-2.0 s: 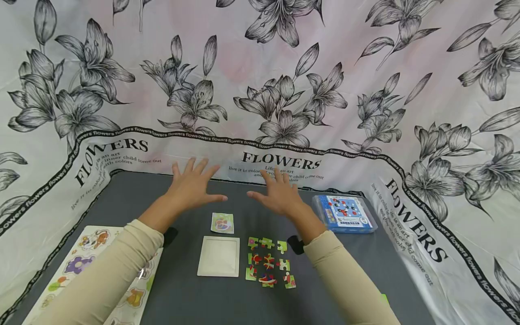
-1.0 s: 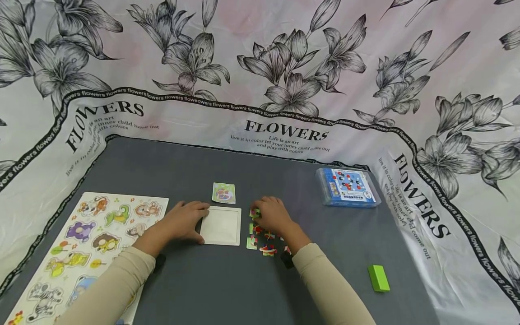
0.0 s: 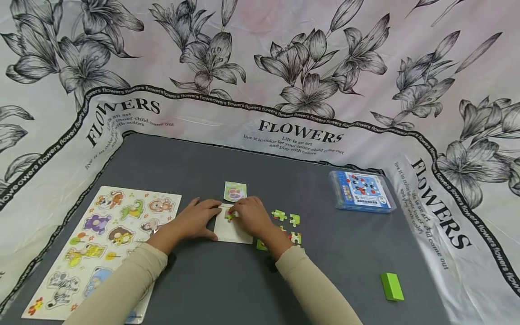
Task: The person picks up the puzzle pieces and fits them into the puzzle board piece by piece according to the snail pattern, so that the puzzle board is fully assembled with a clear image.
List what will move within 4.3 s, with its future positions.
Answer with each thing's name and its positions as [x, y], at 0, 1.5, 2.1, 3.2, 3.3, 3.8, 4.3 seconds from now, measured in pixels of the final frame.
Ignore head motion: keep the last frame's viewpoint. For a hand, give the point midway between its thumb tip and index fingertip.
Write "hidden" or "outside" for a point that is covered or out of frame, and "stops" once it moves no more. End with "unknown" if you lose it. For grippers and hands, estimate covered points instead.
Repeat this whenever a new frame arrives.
green edge puzzle piece: [279, 215] [279, 215] [278, 214] [235, 213] stops
right hand: [236, 215] [238, 209] [277, 214] [240, 214] [239, 215] [239, 213] [246, 213]

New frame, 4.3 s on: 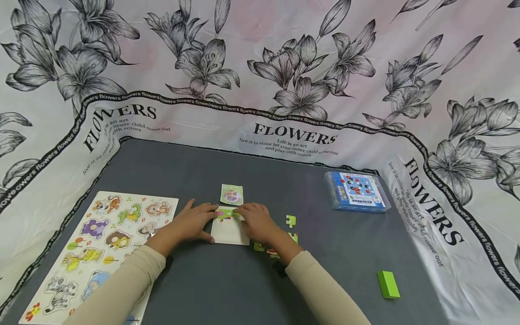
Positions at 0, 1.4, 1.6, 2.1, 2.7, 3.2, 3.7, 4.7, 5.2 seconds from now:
green corner puzzle piece: [291, 221] [286, 219] [274, 217] [246, 217] [242, 216] stops
green and red edge puzzle piece: [261, 230] [261, 230] [261, 230] [261, 230] [261, 230] [261, 230] [262, 230] [236, 222] [220, 224]
right hand: [242, 214] [289, 217] [277, 214] [249, 216] [246, 217] [259, 222] [268, 230] [242, 221] [225, 223]

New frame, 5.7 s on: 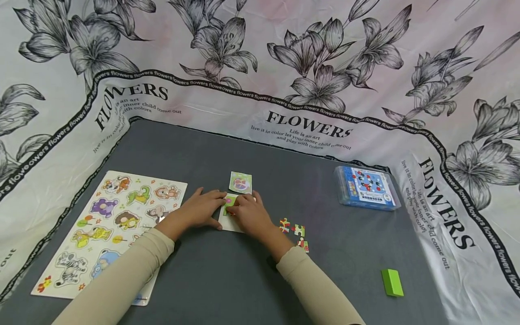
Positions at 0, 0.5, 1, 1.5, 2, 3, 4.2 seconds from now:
red snail-shell center puzzle piece: hidden hidden hidden [285, 225] [285, 226] [241, 213] [240, 213]
right hand: [234, 212] [236, 212] [266, 216] [287, 223] [288, 226] [245, 214] [255, 213]

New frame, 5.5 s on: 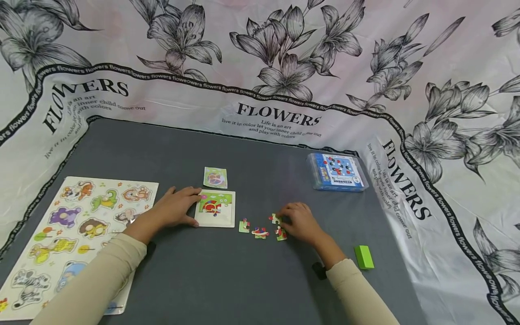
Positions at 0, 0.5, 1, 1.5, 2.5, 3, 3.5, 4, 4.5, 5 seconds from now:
green and white edge puzzle piece: [275, 218] [262, 213] [226, 210] stops
light green corner puzzle piece with red tip: [245, 226] [245, 226] [245, 226] [244, 226] [242, 226] [241, 224] [211, 219] [202, 219] stops
right hand: [282, 221] [268, 215] [231, 211] [228, 207] [246, 224] [245, 224] [217, 218] [208, 218] [208, 218] [214, 218]

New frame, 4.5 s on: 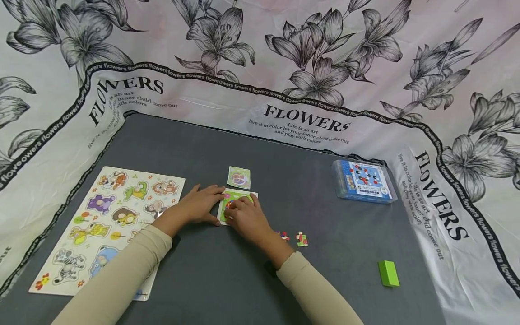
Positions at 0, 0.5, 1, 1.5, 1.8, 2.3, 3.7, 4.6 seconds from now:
red and purple edge puzzle piece: [284, 236] [283, 235] [282, 235] [282, 234] [276, 232] [246, 220] [236, 217] [236, 217]
right hand: [231, 217] [238, 218] [276, 227] [284, 234] [280, 232] [249, 222] [262, 221] [304, 239]

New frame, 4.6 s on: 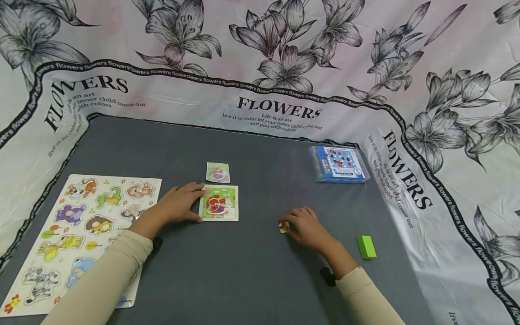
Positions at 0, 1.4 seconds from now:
green, red and yellow corner puzzle piece: [284, 227] [230, 213]
right hand: [286, 227] [234, 214]

